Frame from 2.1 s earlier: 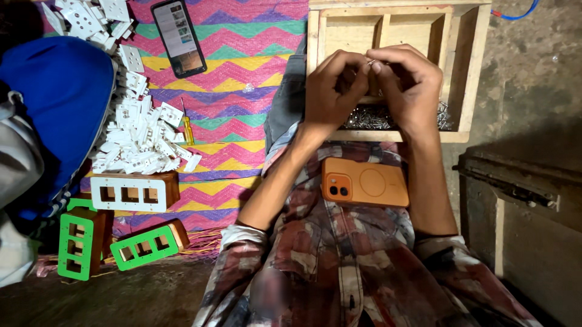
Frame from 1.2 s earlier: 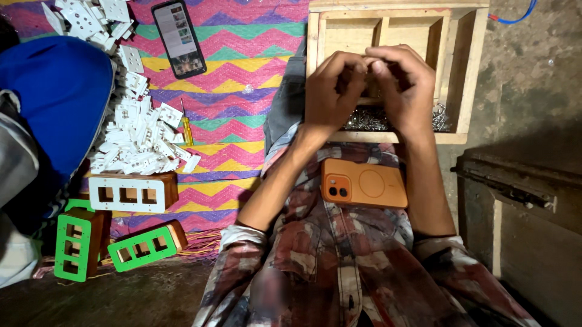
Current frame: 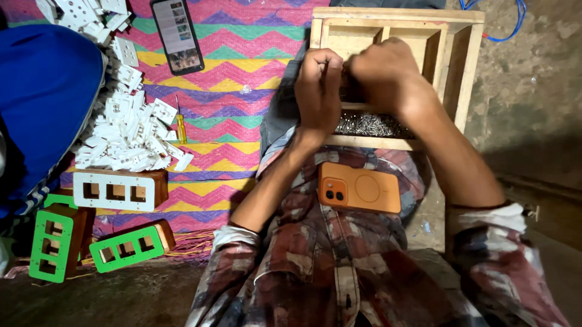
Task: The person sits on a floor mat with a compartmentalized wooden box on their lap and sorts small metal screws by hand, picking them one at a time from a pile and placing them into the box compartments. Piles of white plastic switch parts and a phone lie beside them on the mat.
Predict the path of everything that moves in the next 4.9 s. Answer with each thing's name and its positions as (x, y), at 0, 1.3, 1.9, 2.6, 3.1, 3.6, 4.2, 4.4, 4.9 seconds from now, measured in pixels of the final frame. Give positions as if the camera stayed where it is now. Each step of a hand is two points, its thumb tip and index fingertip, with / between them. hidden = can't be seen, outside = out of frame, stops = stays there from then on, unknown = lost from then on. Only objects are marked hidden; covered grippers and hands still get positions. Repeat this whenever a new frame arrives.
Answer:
small metal screw: hidden hidden hidden (382, 66) (379, 67) (368, 50) (382, 57) (387, 64) (387, 67)
left hand: (335, 60)/(336, 63) (339, 62)/(339, 58) (370, 74)/(370, 64) (377, 71)/(375, 63) (374, 69)/(372, 65) (367, 57)/(360, 52) (376, 63)/(371, 58) (392, 80)/(381, 68) (388, 74)/(383, 66)
right hand: (367, 83)/(368, 84) (364, 90)/(369, 83) (382, 71)/(382, 69) (387, 69)/(399, 57) (383, 69)/(396, 45) (378, 57)/(376, 47) (385, 59)/(381, 53) (393, 68)/(391, 63) (400, 73)/(400, 67)

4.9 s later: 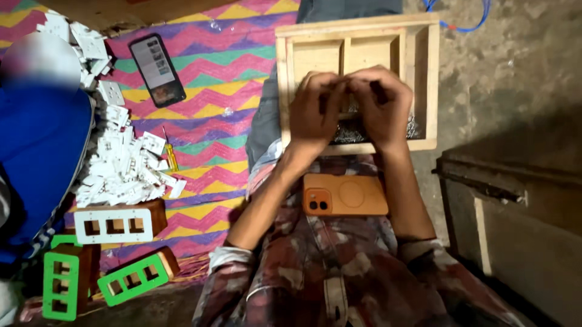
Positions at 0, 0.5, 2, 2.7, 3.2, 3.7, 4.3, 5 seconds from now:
left hand: (342, 86)/(336, 79) (335, 85)/(333, 83) (325, 85)/(332, 99) (327, 82)/(332, 97) (327, 85)/(333, 97) (326, 81)/(338, 80) (325, 83)/(337, 78) (325, 83)/(335, 84)
right hand: (356, 83)/(353, 79) (346, 83)/(347, 80) (341, 83)/(336, 77) (343, 81)/(333, 78) (342, 85)/(331, 79) (339, 82)/(332, 71) stops

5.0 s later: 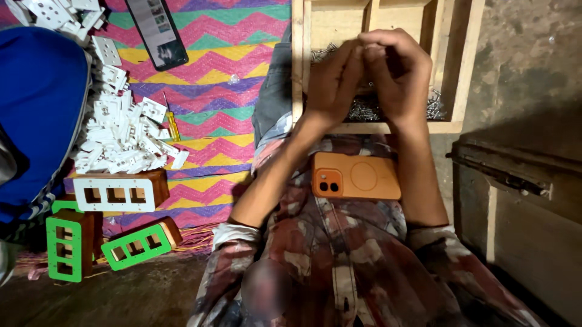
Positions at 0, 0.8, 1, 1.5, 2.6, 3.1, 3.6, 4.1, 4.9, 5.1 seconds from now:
left hand: (355, 51)/(365, 53) (357, 49)/(361, 69) (353, 48)/(361, 73) (356, 51)/(358, 64) (350, 50)/(352, 79) (347, 50)/(348, 75) (339, 43)/(335, 70) (332, 40)/(331, 67) (337, 42)/(331, 68) (339, 44)/(332, 68)
right hand: (371, 45)/(365, 39) (368, 52)/(365, 49) (369, 56)/(363, 51) (367, 53)/(363, 46) (366, 55)/(362, 48) (375, 54)/(370, 49) (447, 34)/(446, 25) (347, 141)/(364, 122) (383, 126)/(374, 113) (383, 122)/(375, 113)

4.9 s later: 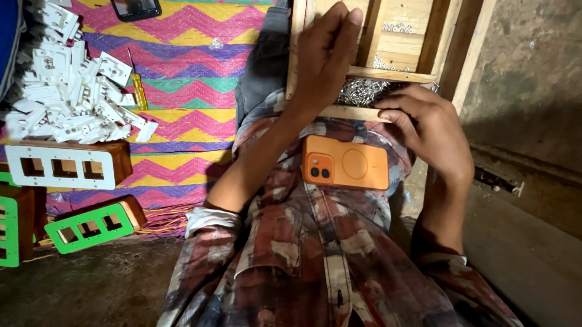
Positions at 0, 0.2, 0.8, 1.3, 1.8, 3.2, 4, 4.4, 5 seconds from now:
small metal screw: hidden hidden (402, 42) (396, 31) (393, 35) (388, 28) (380, 39) hidden hidden
left hand: (357, 15)/(343, 46) (359, 17)/(345, 46) (384, 39)/(375, 33) (389, 39)/(392, 22) (385, 38)/(383, 29) (378, 30)/(372, 29) (373, 29)/(370, 50) (374, 32)/(372, 46) (380, 29)/(362, 45)
right hand: (387, 116)/(380, 102) (387, 113)/(380, 102) (407, 45)/(412, 37) (401, 29)/(407, 25) (395, 33)/(402, 29) (400, 29)/(400, 20) (387, 38)/(385, 33) (385, 37)/(383, 32) (420, 21)/(425, 15)

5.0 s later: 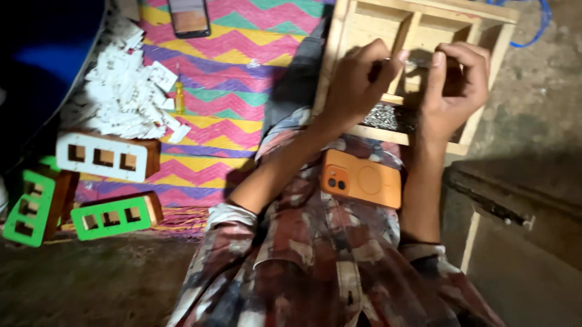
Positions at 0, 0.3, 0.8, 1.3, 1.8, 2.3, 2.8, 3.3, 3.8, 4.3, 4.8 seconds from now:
small metal screw: hidden hidden hidden hidden hidden (418, 95) (413, 62) (411, 64) (408, 66) stops
left hand: (404, 56)/(386, 70) (400, 52)/(383, 67) (391, 50)/(386, 34) (383, 47)/(381, 42) (387, 47)/(383, 42) (393, 52)/(392, 47) (405, 65)/(415, 52) (404, 66)/(405, 60) (397, 65)/(400, 62) stops
right hand: (440, 54)/(445, 49) (459, 55)/(468, 44) (476, 63)/(477, 56) (364, 144)/(386, 131) (401, 125)/(404, 117) (413, 93)/(424, 86) (422, 58)/(430, 56) (417, 67)/(421, 64) (413, 70)/(417, 60) (410, 65)/(417, 53) (421, 60)/(423, 50)

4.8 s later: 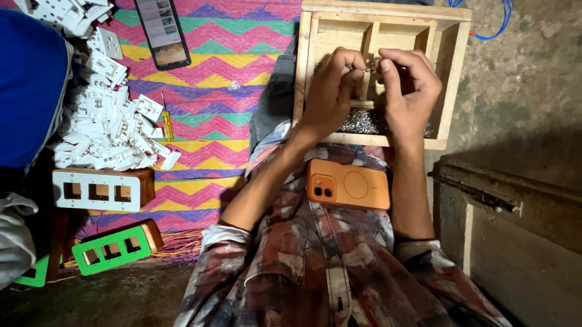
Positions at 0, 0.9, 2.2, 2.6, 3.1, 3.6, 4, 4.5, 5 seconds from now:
left hand: (359, 68)/(360, 69) (359, 67)/(360, 69) (358, 62)/(350, 74) (349, 59)/(343, 77) (339, 59)/(334, 76) (340, 57)/(333, 77) (339, 57)/(333, 77) (363, 70)/(361, 70) (368, 75)/(371, 63)
right hand: (383, 63)/(383, 54) (379, 66)/(380, 55) (410, 57)/(412, 51) (433, 69)/(426, 67) (345, 145)/(359, 133) (356, 143)/(361, 133) (362, 130)/(364, 123) (390, 92)/(389, 92) (384, 66)/(385, 66)

